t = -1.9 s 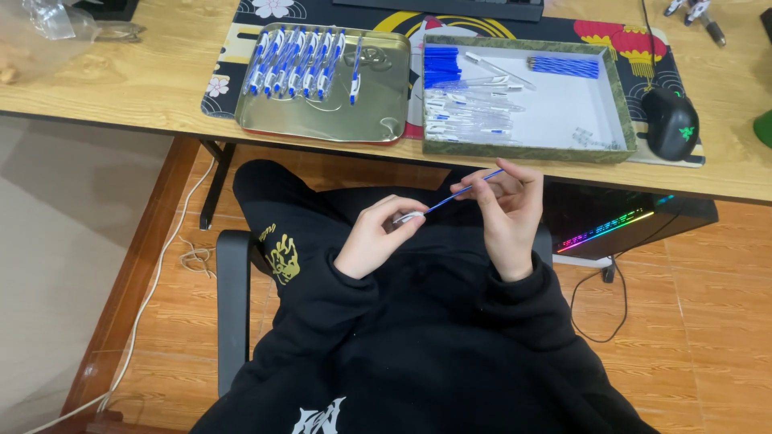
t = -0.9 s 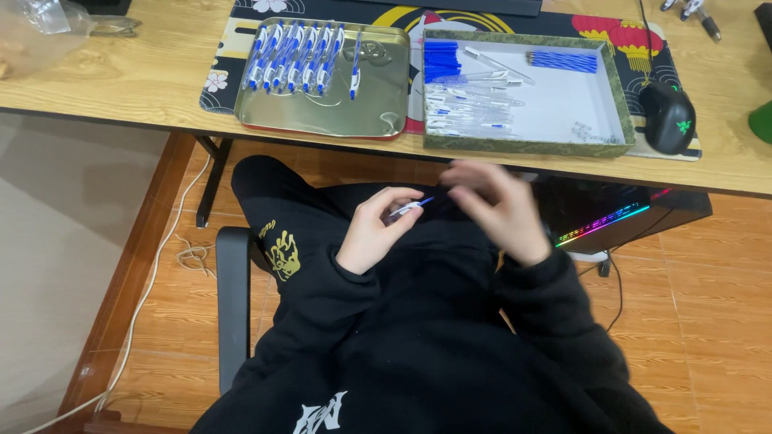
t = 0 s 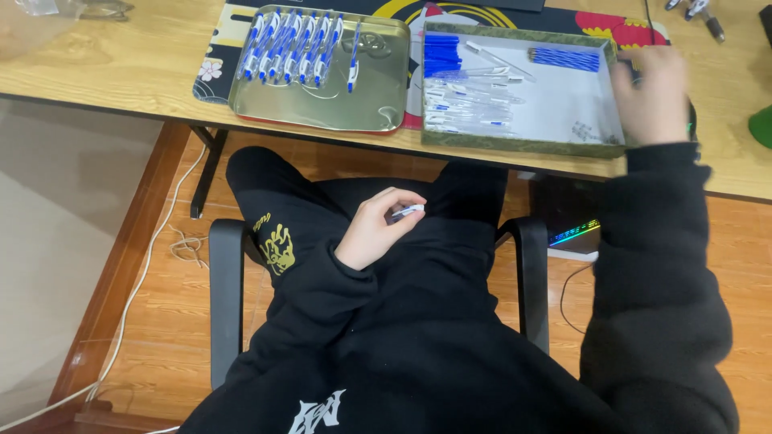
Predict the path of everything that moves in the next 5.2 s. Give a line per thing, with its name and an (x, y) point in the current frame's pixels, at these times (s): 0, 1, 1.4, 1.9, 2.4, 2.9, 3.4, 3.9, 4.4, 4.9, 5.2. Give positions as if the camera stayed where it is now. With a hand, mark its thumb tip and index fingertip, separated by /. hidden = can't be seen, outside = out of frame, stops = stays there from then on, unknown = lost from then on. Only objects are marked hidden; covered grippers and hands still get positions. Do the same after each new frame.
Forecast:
clear pen barrel with white clip: (405, 212) (404, 209) (407, 211) (405, 210) (409, 212) (412, 213) (401, 210) (397, 205) (389, 198) (395, 214) (393, 211)
clear pen barrel with white clip: (499, 60) (508, 39) (507, 67) hidden hidden hidden hidden hidden hidden hidden hidden
blue pen plunger: hidden hidden hidden hidden hidden hidden hidden hidden (435, 73) (427, 204) (427, 203)
black computer mouse: (685, 118) (673, 117) (673, 117) (673, 117) (673, 114) (673, 111) (669, 119) stops
left hand: (420, 213)/(424, 205) (418, 210)/(423, 202) (421, 212)/(427, 204) (419, 211)/(425, 204) (422, 213)/(427, 206) (426, 215)/(431, 208) (416, 211)/(422, 202) (411, 207)/(417, 198) (404, 197)/(407, 185) (417, 208)/(423, 201) (414, 205)/(420, 197)
right hand: (619, 68)/(622, 58) (522, 62)/(522, 62) (522, 40)/(518, 35) (463, 98)/(440, 58) (635, 81)/(628, 75) (658, 89)/(668, 82) (471, 56)/(470, 57) (446, 61)/(455, 56) (445, 81)/(441, 73) (444, 203)/(438, 198) (443, 206)/(436, 199)

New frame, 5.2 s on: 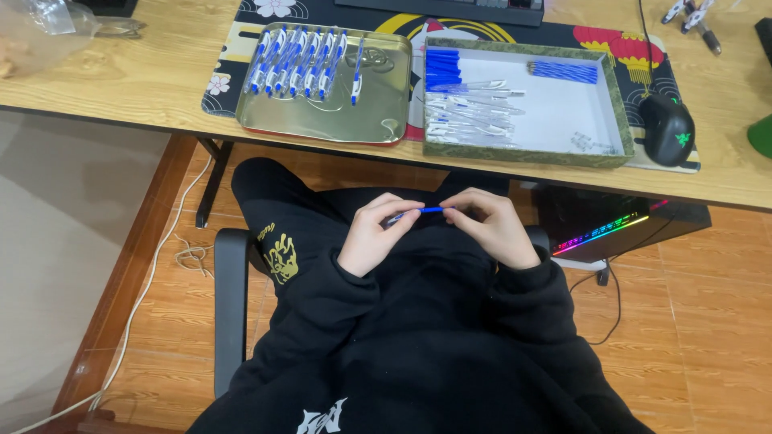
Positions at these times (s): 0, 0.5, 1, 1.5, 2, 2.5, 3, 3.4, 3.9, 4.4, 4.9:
clear pen barrel with white clip: (397, 218) (403, 221) (401, 221) (402, 221) (405, 220) (405, 205) (396, 218) (396, 216) (404, 214) (396, 214) (388, 216)
blue pen plunger: (431, 210) (430, 214) (431, 210) (428, 213) (423, 214) (412, 195) (384, 178) hidden hidden hidden (364, 175)
left hand: (418, 212)/(423, 204) (422, 218)/(426, 211) (421, 218)/(425, 210) (423, 219)/(428, 211) (424, 218)/(426, 209) (410, 204)/(413, 193) (390, 189)/(384, 169) (380, 189)/(379, 178) (379, 189)/(385, 183) (367, 184)/(373, 182) (367, 183)/(377, 182)
right hand: (446, 213)/(440, 206) (440, 213)/(434, 208) (439, 209)/(439, 196) (432, 216)/(434, 208) (429, 216)/(427, 211) (674, 101)/(671, 102) (666, 105)/(675, 109) (662, 109)/(686, 100) (656, 119)/(683, 102) stops

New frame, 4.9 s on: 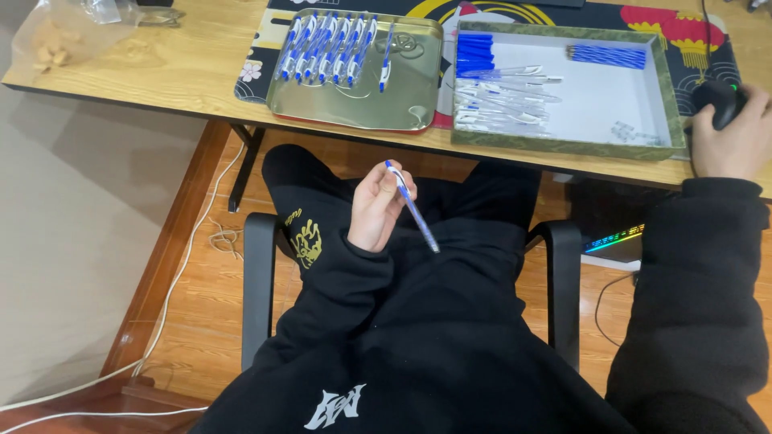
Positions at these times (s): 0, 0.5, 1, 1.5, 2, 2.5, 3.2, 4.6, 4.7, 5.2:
clear pen barrel with white clip: (411, 206) (409, 211) (403, 205) (406, 174) (381, 71) (374, 62) (375, 53) hidden hidden (382, 52)
blue pen plunger: (388, 164) (394, 164) (399, 164) (409, 159) (394, 65) (384, 53) hidden hidden hidden hidden
assembled blue and white pen: (387, 57) (387, 57) (387, 57) (387, 57) (387, 57) (383, 44) hidden hidden hidden (370, 58)
left hand: (392, 173)/(401, 171) (394, 172)/(399, 164) (398, 177)/(409, 169) (410, 171)/(420, 159) (385, 75)/(378, 80) (356, 72)/(359, 81) (369, 64)/(362, 70) (403, 57)/(389, 52) (411, 57)/(386, 50) (473, 85)/(482, 71)
right hand: (713, 108)/(741, 89) (713, 108)/(742, 91) (712, 108)/(741, 93) (711, 107)/(742, 91) (709, 110)/(738, 92) (709, 110)/(739, 93) (709, 110)/(738, 94) (705, 112)/(725, 90) stops

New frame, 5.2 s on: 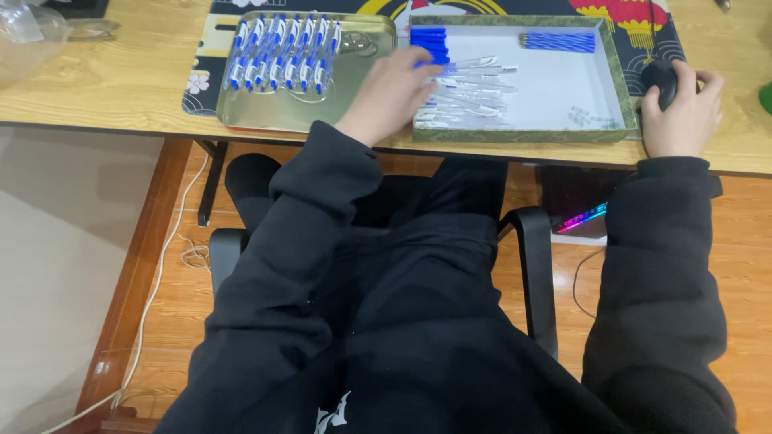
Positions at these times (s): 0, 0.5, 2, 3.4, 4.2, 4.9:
left hand: (431, 81)/(438, 66) (432, 95)/(434, 99) (412, 206)/(426, 205) (415, 209)/(418, 199) stops
right hand: (657, 91)/(674, 68) (656, 91)/(673, 68) (569, 96)/(564, 87) (506, 82)/(505, 75) (529, 62)/(539, 58) (620, 19)/(613, 27)

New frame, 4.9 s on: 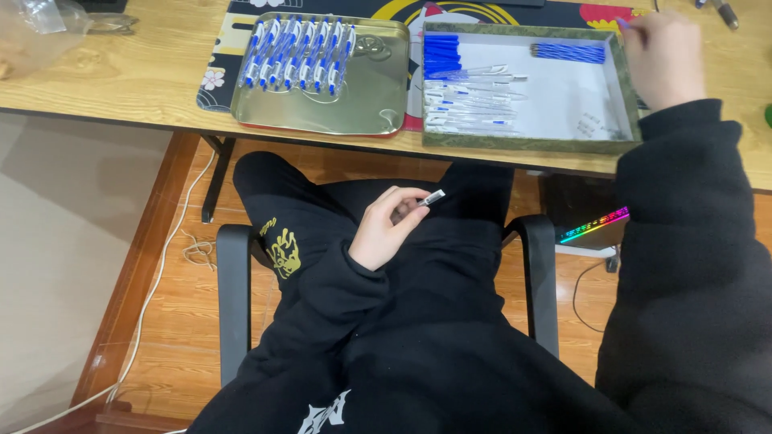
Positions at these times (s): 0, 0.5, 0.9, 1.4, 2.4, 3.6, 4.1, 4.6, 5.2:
black computer mouse: (678, 110) (677, 108) (680, 114) (680, 114) (680, 114) (680, 114) (672, 94) (672, 101) (675, 112)
thin blue ink refill: (626, 28) (664, 60) (592, 60) (458, 189) (449, 192) hidden hidden hidden hidden
right hand: (632, 31)/(625, 38) (669, 63)/(675, 72) (589, 70)/(577, 58) (460, 190)/(453, 191) (442, 186)/(444, 173) (513, 83)/(512, 81) (658, 64)/(669, 62) (660, 93)/(672, 75) (554, 60)/(550, 57)

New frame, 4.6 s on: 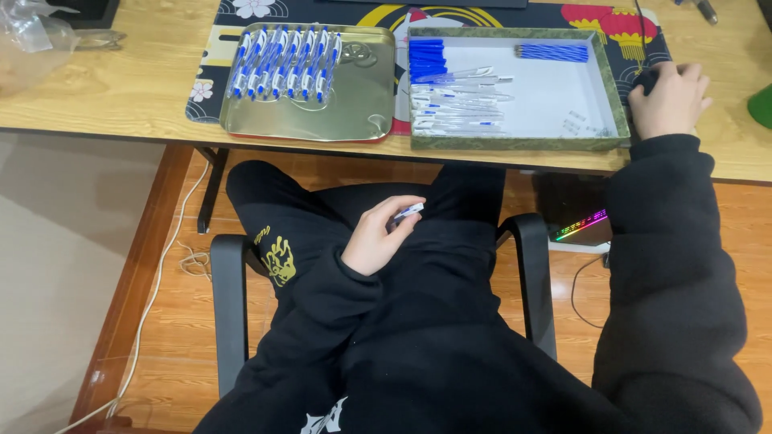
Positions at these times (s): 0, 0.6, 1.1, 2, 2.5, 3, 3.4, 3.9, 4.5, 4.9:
clear pen barrel with white clip: (405, 212) (406, 215) (398, 212) (398, 213) (394, 211) (388, 215) stops
blue pen plunger: hidden hidden hidden hidden (437, 73) (422, 197) (425, 208) (431, 213) (416, 208) (417, 206)
right hand: (643, 88)/(654, 71) (535, 60)/(532, 58) (423, 74)/(425, 62) (426, 72)/(430, 69) (436, 88)/(424, 67) (417, 208)/(414, 186) (416, 214)/(411, 201) (417, 219)/(412, 210) (426, 204)/(421, 197) (425, 206)/(420, 196)

